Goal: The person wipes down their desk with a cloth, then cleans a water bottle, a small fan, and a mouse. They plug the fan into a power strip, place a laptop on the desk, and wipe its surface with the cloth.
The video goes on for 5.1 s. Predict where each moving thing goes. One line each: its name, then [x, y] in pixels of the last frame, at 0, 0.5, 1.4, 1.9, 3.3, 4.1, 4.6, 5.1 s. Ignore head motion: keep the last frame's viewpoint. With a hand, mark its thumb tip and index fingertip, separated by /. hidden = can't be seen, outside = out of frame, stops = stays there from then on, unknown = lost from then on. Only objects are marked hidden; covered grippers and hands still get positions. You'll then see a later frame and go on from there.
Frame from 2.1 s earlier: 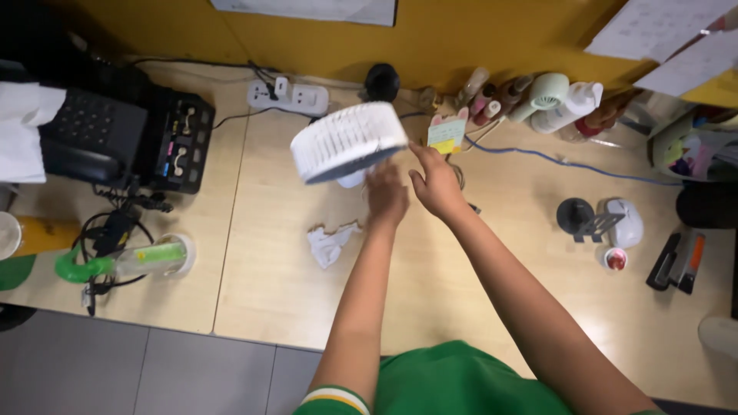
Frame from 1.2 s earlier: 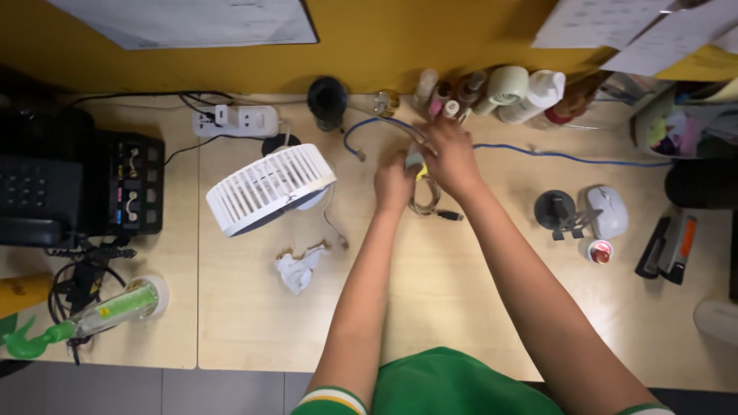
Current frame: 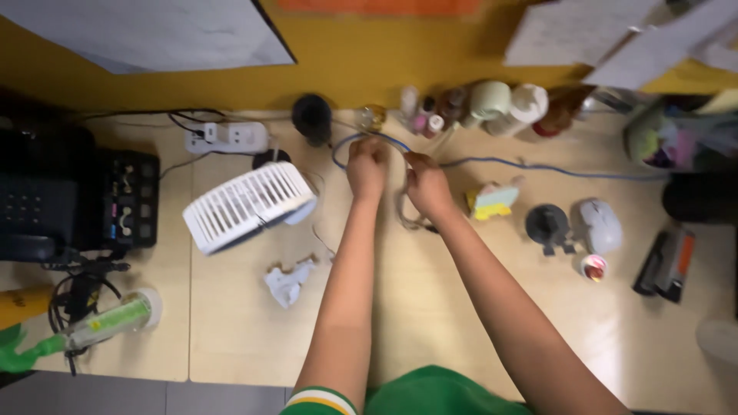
black round-topped holder: [311, 118] [311, 118] [313, 116] [306, 119] [319, 128] [324, 129] [311, 120] [348, 113]
small gold clock: [370, 118] [380, 118] [389, 122] stops
gray coiled cable: [408, 212] [416, 223] [406, 230] [402, 233] [394, 223] [385, 220] [389, 228] [396, 230]
left hand: [379, 149]/[376, 141] [388, 128]/[373, 128] [323, 135]/[310, 135] [310, 139]/[306, 138] [324, 147]/[321, 145] [326, 148]/[327, 146] [326, 139]/[317, 136] [362, 131]/[351, 131]
right hand: [411, 172]/[407, 153] [399, 151]/[396, 133] [372, 158]/[364, 141] [361, 172]/[353, 158] [366, 142]/[364, 133] [353, 146]/[350, 137] [359, 166]/[354, 159] [386, 156]/[382, 138]

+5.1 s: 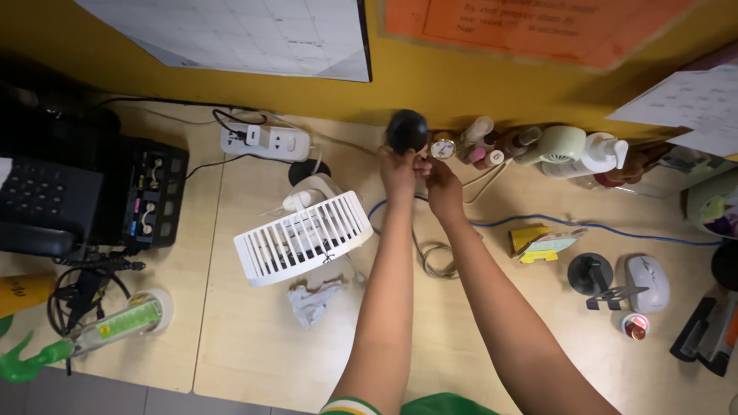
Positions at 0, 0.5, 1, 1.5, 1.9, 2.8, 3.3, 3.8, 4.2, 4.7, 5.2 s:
white desk fan: [303, 237] [303, 237] [303, 237] [303, 237] [303, 237] [303, 237] [303, 237] [309, 208] [328, 178] [348, 149] [374, 127]
black round-topped holder: [407, 131] [414, 132] [416, 129] [415, 132] [411, 134] [424, 134] [418, 148] [418, 148] hidden hidden hidden
small gold clock: [443, 146] [443, 146] [443, 146] [446, 139] [448, 140] [453, 148] [442, 163] [442, 163] hidden hidden hidden
white fan cable: hidden [353, 264] [353, 264] [353, 264] [353, 264] [353, 264] [353, 264] [353, 264] [353, 264] [353, 264] [345, 238]
left hand: [411, 148]/[399, 146] [416, 159]/[414, 153] [407, 161]/[405, 148] [417, 161]/[414, 148] [417, 164]/[409, 146] [418, 158]/[418, 147] [407, 208]/[406, 197] [308, 213]/[280, 204] [315, 200]/[299, 173] [333, 171]/[328, 149] [368, 205]/[370, 193]
right hand: [431, 177]/[429, 157] [446, 178]/[440, 156] [434, 169]/[433, 144] [439, 163]/[439, 133] [436, 164]/[439, 137] [439, 170]/[444, 138] [422, 208]/[419, 191] [348, 233]/[346, 167] [350, 198]/[353, 130] [366, 175]/[393, 112] [387, 196]/[413, 168]

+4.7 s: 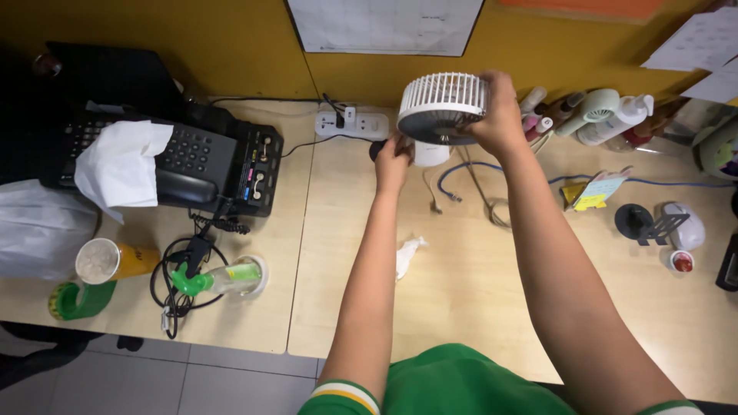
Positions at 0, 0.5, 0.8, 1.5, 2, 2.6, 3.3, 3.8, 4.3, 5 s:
white desk fan: [443, 111] [444, 109] [448, 118] [487, 119] [529, 120] [527, 104] [466, 115] [453, 96] stops
white fan cable: [430, 194] [428, 193] [426, 196] [412, 183] [408, 180] [359, 104] [381, 131] [371, 119] [344, 58] [375, 88]
left hand: [410, 145]/[405, 129] [432, 179]/[434, 170] [430, 191]/[428, 191] [416, 182]/[417, 184] [396, 185]/[394, 185] [361, 144]/[359, 142] [374, 148]/[373, 147] [365, 133]/[364, 132] [361, 119]/[360, 110] [354, 92]/[358, 80]
right hand: [456, 131]/[483, 77] [456, 163]/[474, 143] [422, 167]/[443, 147] [418, 147]/[434, 139] [413, 139]/[451, 108] [422, 167]/[448, 142] [418, 150]/[433, 132] [370, 149]/[367, 139] [348, 78]/[350, 74] [365, 106]/[360, 103]

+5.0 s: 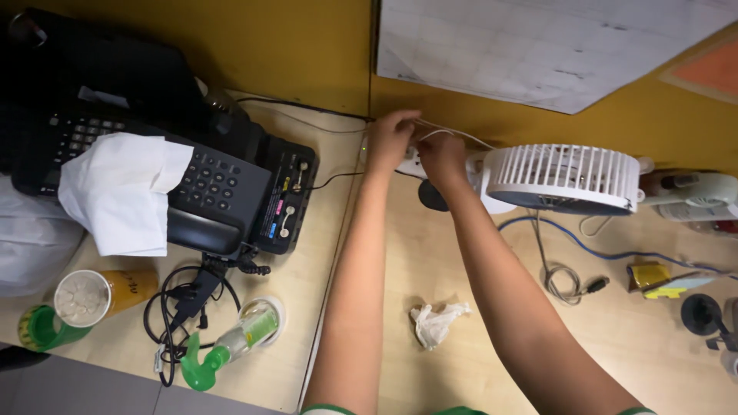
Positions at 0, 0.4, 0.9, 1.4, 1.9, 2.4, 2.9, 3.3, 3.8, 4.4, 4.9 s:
white desk fan: [560, 180] [560, 180] [560, 180] [560, 180] [560, 180] [560, 180] [560, 180] [545, 180] [524, 205] [528, 190] [546, 201]
white fan cable: [444, 130] [441, 127] [444, 128] [439, 123] [429, 122] [427, 124] [417, 145] stops
left hand: [409, 123]/[416, 109] [403, 128]/[408, 118] [401, 142]/[402, 137] [400, 148]/[400, 143] [407, 156]/[406, 152] [405, 154]/[402, 148] [451, 164]/[444, 145] [521, 201]/[510, 143] [508, 168]/[498, 162] [487, 139]/[485, 136] [476, 169]/[472, 159]
right hand: [421, 142]/[414, 138] [420, 144]/[413, 141] [422, 143]/[412, 141] [419, 137]/[424, 143] [409, 148]/[420, 147] [403, 146]/[415, 147] [446, 171]/[448, 154] [533, 157]/[546, 145] [538, 179]/[544, 173] [544, 162]/[550, 166] [535, 166]/[546, 153]

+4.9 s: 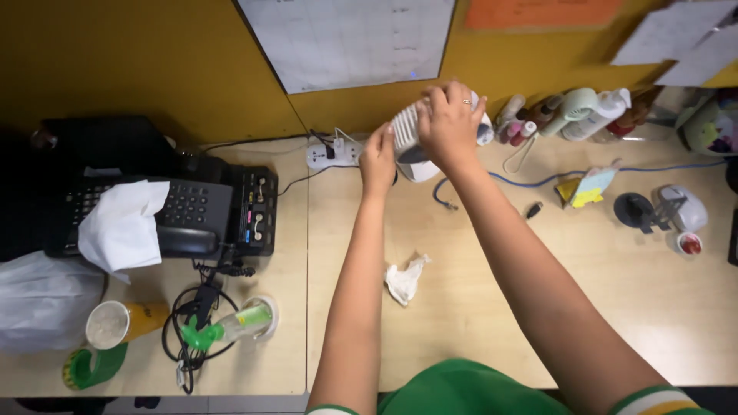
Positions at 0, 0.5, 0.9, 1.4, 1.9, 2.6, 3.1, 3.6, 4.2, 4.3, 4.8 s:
white desk fan: [429, 127] [439, 121] [447, 131] [457, 121] stops
black laptop: hidden hidden hidden hidden hidden outside outside outside outside outside [614, 251]
left hand: [389, 127]/[389, 123] [420, 156]/[409, 127] [426, 164]/[415, 135] [522, 180]/[524, 166] outside outside outside outside outside outside/[695, 113] [529, 241]/[490, 236]
right hand: [421, 107]/[426, 95] [446, 146]/[449, 99] [460, 161]/[468, 110] [530, 196]/[553, 155] outside outside outside outside outside outside [660, 277]/[642, 265]

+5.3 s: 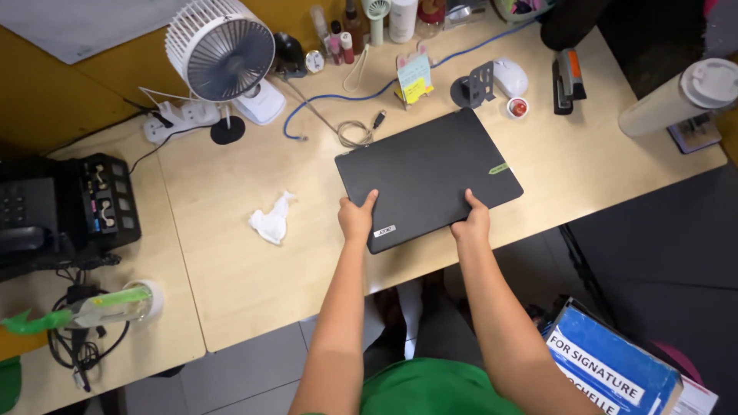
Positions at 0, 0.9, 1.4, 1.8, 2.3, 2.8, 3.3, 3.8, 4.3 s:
yellow stand with sticky notes: [414, 78] [414, 78] [414, 78] [417, 72] [390, 72] [267, 173] [252, 174] stops
black laptop: [428, 180] [421, 167] stops
dark gray phone stand: [474, 88] [474, 88] [474, 88] [480, 76] [451, 52] [307, 159] [294, 163] [297, 158] [297, 158]
crumpled white cloth: [271, 220] [271, 220] [271, 220] [271, 220] [271, 220] [271, 220] [271, 220] [335, 169] [401, 124]
left hand: [375, 192]/[354, 202] [377, 179]/[350, 186] [406, 140]/[389, 124] [410, 109]/[387, 93] [386, 111]/[375, 101] [286, 194]/[267, 187] [282, 210]/[267, 216] [355, 184]/[352, 177] [356, 173]/[352, 159]
right hand: [469, 190]/[464, 191] [454, 194]/[457, 215] [450, 147]/[459, 140] [461, 114]/[492, 74] [447, 85]/[467, 51] [317, 176]/[311, 138] [309, 190]/[302, 155] [355, 184]/[350, 166] [412, 155]/[409, 133]

